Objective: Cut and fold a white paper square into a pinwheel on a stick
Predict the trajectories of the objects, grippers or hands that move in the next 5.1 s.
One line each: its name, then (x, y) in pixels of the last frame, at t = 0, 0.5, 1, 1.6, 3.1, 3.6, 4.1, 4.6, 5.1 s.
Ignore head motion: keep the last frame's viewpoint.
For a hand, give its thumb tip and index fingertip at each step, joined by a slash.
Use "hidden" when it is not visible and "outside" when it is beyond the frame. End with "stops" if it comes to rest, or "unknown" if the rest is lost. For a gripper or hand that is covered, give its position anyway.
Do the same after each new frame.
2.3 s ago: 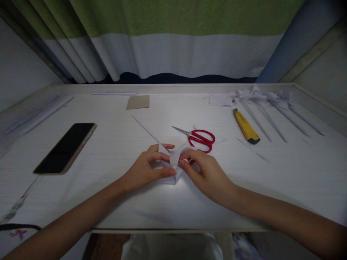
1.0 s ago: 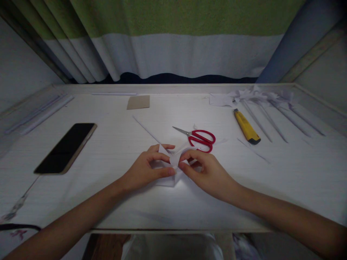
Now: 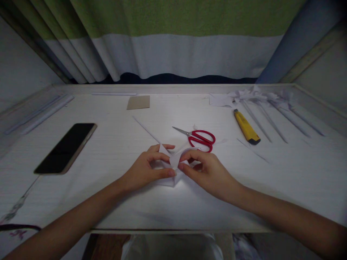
right hand: (184, 166)/(178, 166) (185, 166)/(179, 166) (184, 165)/(179, 166) (183, 165)/(179, 167) (183, 164)/(179, 169) (184, 163)/(179, 167) (183, 163)/(182, 156) (183, 163)/(188, 155) (183, 162)/(194, 153)

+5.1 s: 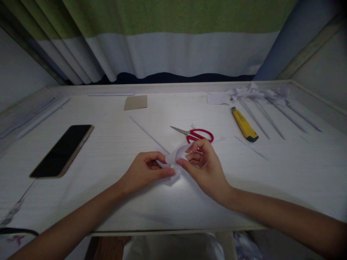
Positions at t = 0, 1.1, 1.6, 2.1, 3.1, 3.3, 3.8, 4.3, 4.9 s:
left hand: (174, 173)/(168, 167) (174, 173)/(169, 169) (172, 172)/(171, 166) (173, 174)/(172, 168) (171, 177)/(169, 174) (171, 177)/(170, 174) (172, 178)/(171, 175) (172, 178)/(168, 174) (172, 182)/(156, 135)
right hand: (180, 162)/(191, 153) (181, 162)/(191, 158) (182, 155)/(189, 152) (178, 160)/(178, 170) (178, 161)/(177, 165) (178, 162)/(175, 165) (177, 167)/(173, 165) (176, 170)/(171, 166) (179, 170)/(175, 166)

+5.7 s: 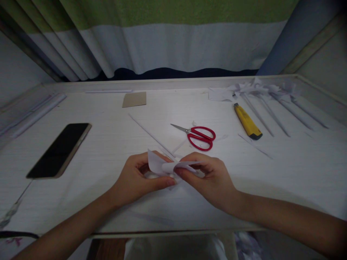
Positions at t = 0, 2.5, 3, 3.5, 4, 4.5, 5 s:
white paper pinwheel: (171, 168) (170, 195) (169, 197) (173, 198) (167, 180) stops
left hand: (173, 182)/(174, 169) (163, 206)/(168, 218) (157, 212)/(168, 226) (165, 209)/(170, 205) (171, 200)/(164, 178) stops

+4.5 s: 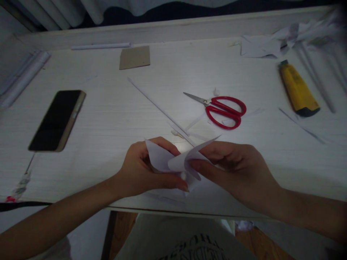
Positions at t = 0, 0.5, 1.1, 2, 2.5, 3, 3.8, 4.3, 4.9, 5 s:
white paper pinwheel: (180, 164) (180, 163) (180, 163) (180, 163) (179, 162) (178, 163) (179, 165) (182, 154) (196, 96) (191, 80)
left hand: (182, 187)/(176, 161) (185, 189)/(177, 159) (184, 182)/(178, 163) (184, 180)/(177, 164) (183, 175)/(175, 162) (180, 182)/(177, 159) (184, 180)/(179, 164) (189, 168)/(185, 154) (212, 88)/(204, 92) (209, 71)/(202, 82)
right hand: (195, 166)/(186, 164) (193, 166)/(182, 161) (194, 167)/(182, 161) (190, 166)/(180, 161) (191, 166)/(184, 165) (200, 166)/(185, 163) (199, 178)/(187, 171) (191, 161)/(190, 157) (213, 73)/(201, 96) (210, 60)/(199, 81)

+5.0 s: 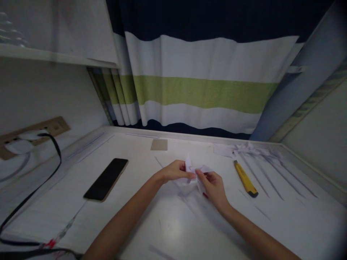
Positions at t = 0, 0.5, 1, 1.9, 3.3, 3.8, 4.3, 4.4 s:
white paper pinwheel: (192, 176) (163, 141) (134, 127) (153, 159) (156, 162) (155, 162) (155, 159) (154, 158)
thin rolled paper stick: (168, 176) (168, 176) (169, 176) (184, 157) (185, 162) (187, 164) stops
left hand: (197, 178)/(196, 176) (165, 144)/(165, 143) (138, 129)/(136, 125) (154, 164)/(154, 154) (155, 165)/(156, 155) (154, 165)/(155, 154) (155, 166)/(155, 147) (155, 167)/(156, 149)
right hand: (198, 172)/(195, 174) (181, 150)/(178, 151) (154, 156)/(155, 153) (168, 151)/(162, 143) (165, 156)/(161, 153) (165, 158)/(161, 155) (165, 158)/(160, 152) (166, 157)/(161, 151)

